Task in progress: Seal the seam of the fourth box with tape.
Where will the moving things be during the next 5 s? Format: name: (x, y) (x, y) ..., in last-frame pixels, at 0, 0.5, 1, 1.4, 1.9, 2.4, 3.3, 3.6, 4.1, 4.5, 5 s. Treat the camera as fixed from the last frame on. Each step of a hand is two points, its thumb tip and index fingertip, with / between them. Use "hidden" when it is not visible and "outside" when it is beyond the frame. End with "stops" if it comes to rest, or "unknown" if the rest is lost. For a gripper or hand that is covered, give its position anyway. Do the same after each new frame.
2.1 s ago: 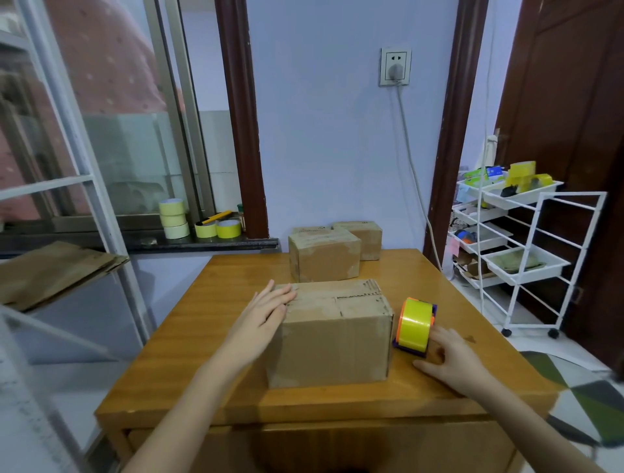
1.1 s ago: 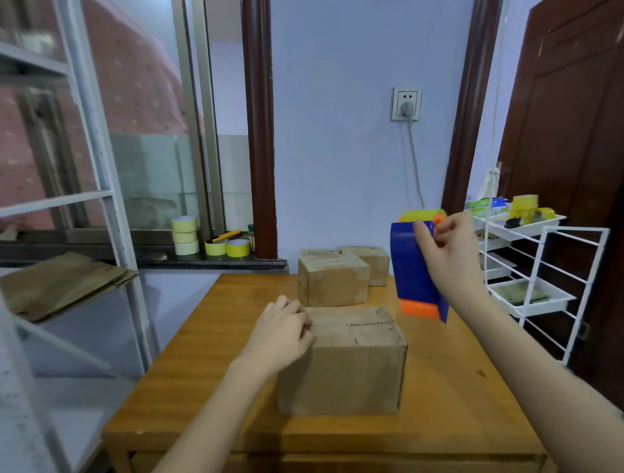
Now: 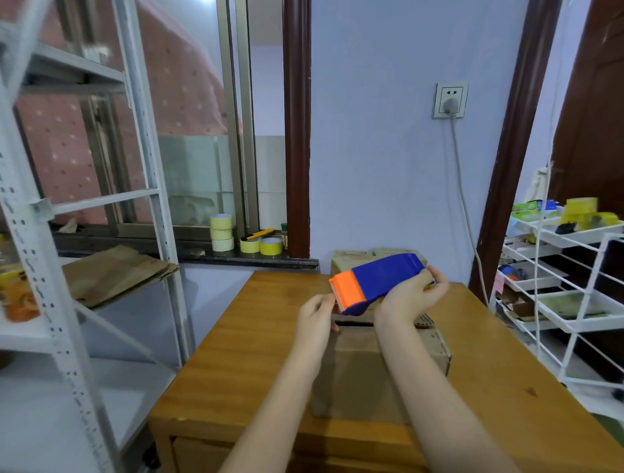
blue and orange tape dispenser with yellow roll: (378, 281) (372, 281) (372, 284) (379, 286) (389, 271) (421, 262) (414, 294) (414, 292) (415, 298) (410, 295) (411, 300)
left hand: (328, 292)/(342, 302) (315, 288)/(330, 300) (315, 295)/(321, 307) (318, 287)/(322, 306) (319, 266)/(321, 291) (316, 283)/(311, 295) (306, 291)/(303, 305) (304, 297)/(300, 316) (301, 290)/(306, 301) (303, 302)/(294, 318) (315, 317)/(318, 347)
right hand: (426, 274)/(427, 265) (353, 275)/(390, 248) (355, 278)/(388, 254) (366, 275)/(397, 256) (377, 258)/(411, 240) (402, 251)/(431, 235) (381, 288)/(408, 260) (378, 288)/(407, 262) (387, 285)/(415, 262) (374, 295)/(395, 269) (375, 295)/(397, 270)

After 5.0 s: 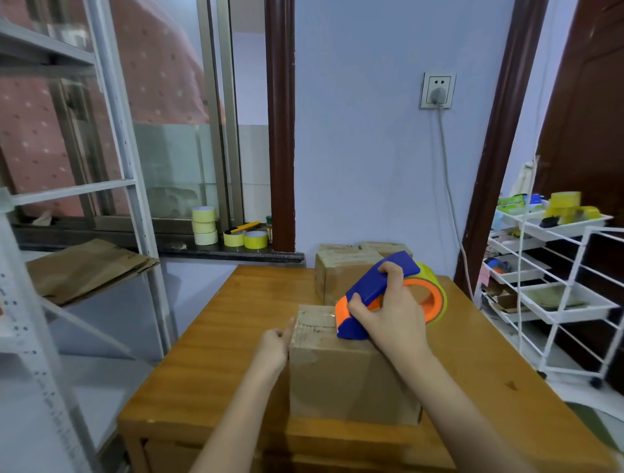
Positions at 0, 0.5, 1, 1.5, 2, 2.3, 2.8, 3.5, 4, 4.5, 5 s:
brown cardboard box: (355, 366) (355, 367) (345, 361) (349, 361) (354, 360) (351, 359) (330, 357) (333, 356) (333, 353) stops
blue and orange tape dispenser with yellow roll: (392, 295) (395, 299) (380, 295) (392, 296) (443, 284) (432, 279) (436, 297) (449, 318) (455, 322) (445, 314) (445, 328)
left hand: (294, 313)/(297, 344) (291, 305)/(290, 302) (323, 313)/(321, 290) (329, 321)/(322, 297) (333, 322)/(326, 298) (380, 327)/(372, 297) (363, 324)/(354, 303) (402, 346)/(372, 301) (403, 354)/(374, 299) stops
right hand: (354, 290)/(378, 265) (360, 293)/(386, 268) (347, 289)/(374, 265) (367, 290)/(390, 267) (403, 289)/(417, 258) (390, 287)/(394, 255) (403, 295)/(427, 274) (441, 301)/(464, 294) (423, 317)/(446, 299) (409, 306)/(427, 289) (410, 316)/(425, 303)

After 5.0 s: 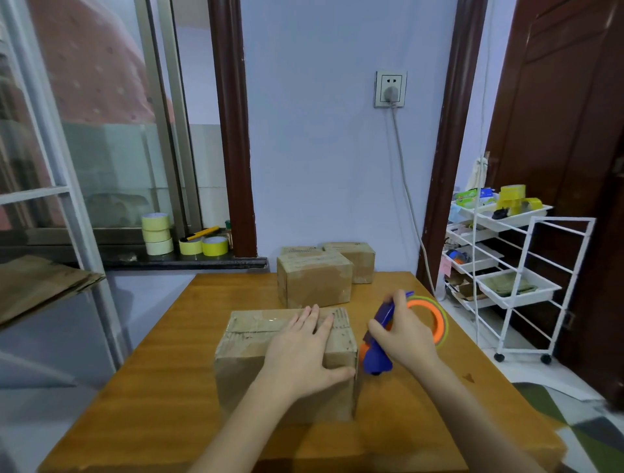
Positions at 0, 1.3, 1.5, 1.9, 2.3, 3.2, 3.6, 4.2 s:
brown cardboard box: (287, 365) (287, 365) (287, 366) (288, 366) (287, 368) (286, 368) (288, 368) (308, 372)
blue and orange tape dispenser with yellow roll: (404, 329) (419, 357) (424, 371) (425, 373) (429, 376) stops
left hand: (358, 364)/(334, 300) (363, 352)/(343, 307) (363, 356)/(344, 310) (363, 356)/(345, 311) (363, 357)/(344, 311) (362, 360)/(342, 311) (359, 365)/(343, 314) (333, 376)/(334, 348)
right hand: (370, 318)/(384, 304) (412, 403)/(402, 368) (424, 401)/(414, 376) (429, 415)/(426, 369) (375, 328)/(372, 305) (350, 339)/(332, 337) (343, 318)/(330, 308) (348, 336)/(353, 327)

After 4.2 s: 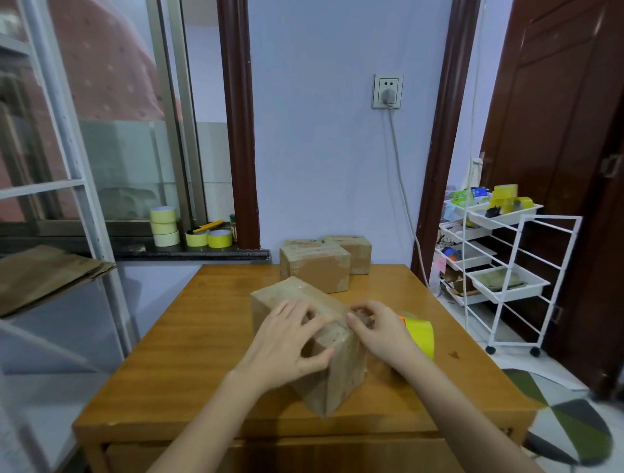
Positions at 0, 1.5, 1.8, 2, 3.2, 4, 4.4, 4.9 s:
brown cardboard box: (310, 343) (323, 334) stops
blue and orange tape dispenser with yellow roll: (418, 337) (416, 346) (419, 346) (428, 339) (428, 305) (372, 309) (360, 311) (365, 303)
left hand: (332, 343)/(333, 321) (413, 375)/(401, 352) (416, 367)/(408, 357) (423, 352)/(416, 348) (350, 314)/(354, 321) (315, 303)/(330, 322) (310, 308)/(312, 314) (294, 288)/(300, 315)
right hand: (346, 312)/(351, 306) (430, 382)/(422, 362) (424, 383)/(423, 374) (434, 370)/(428, 357) (405, 303)/(452, 276) (363, 298)/(411, 283) (344, 306)/(393, 285) (352, 289)/(401, 269)

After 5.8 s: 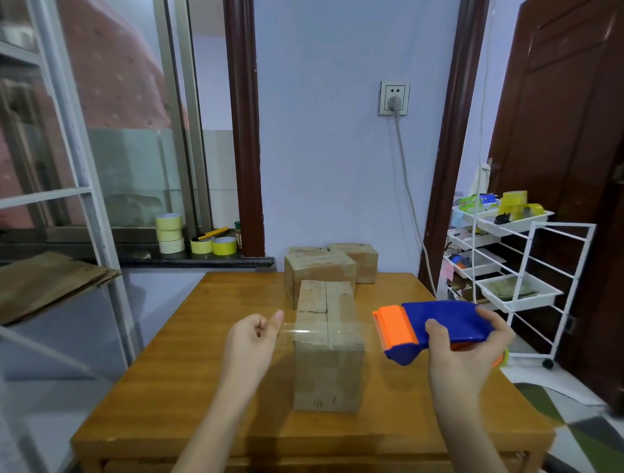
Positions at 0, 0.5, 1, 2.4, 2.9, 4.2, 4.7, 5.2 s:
blue and orange tape dispenser with yellow roll: (438, 331) (429, 333) (416, 342) (410, 347) (411, 346) (411, 330) (424, 329) (399, 315)
left hand: (280, 308)/(269, 339) (277, 313)/(266, 343) (285, 321)/(277, 352) (325, 361)/(327, 320) (358, 343)/(354, 300) (358, 334)/(355, 303) (359, 340)/(357, 302) (363, 342)/(359, 300)
right hand: (430, 318)/(479, 305) (412, 323)/(456, 304) (409, 330)/(440, 319) (404, 332)/(435, 326) (405, 332)/(434, 324) (375, 322)/(395, 306) (404, 311)/(414, 292) (378, 336)/(384, 289)

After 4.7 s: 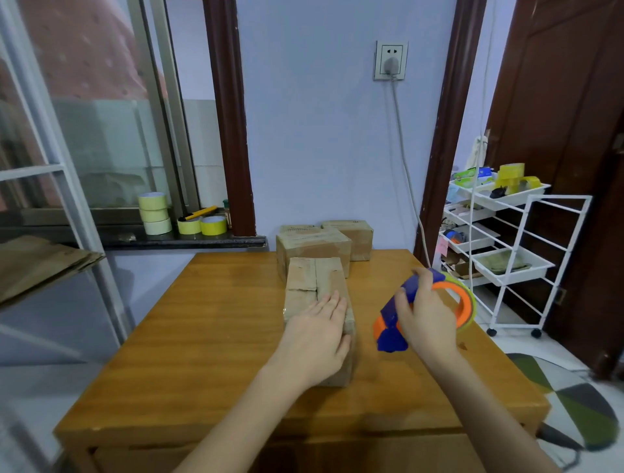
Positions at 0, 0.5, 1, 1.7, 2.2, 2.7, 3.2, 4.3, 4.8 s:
brown cardboard box: (319, 321) (320, 321) (320, 322) (320, 325) (318, 331) (317, 337) stops
blue and orange tape dispenser with yellow roll: (422, 308) (396, 294) (411, 325) (422, 351) stops
left hand: (354, 321)/(351, 281) (358, 323)/(354, 279) (355, 327)/(352, 281) (353, 327)/(335, 276) unknown
right hand: (400, 289)/(411, 269) (373, 315)/(380, 267) (404, 355)/(413, 310) (435, 373)/(450, 332) unknown

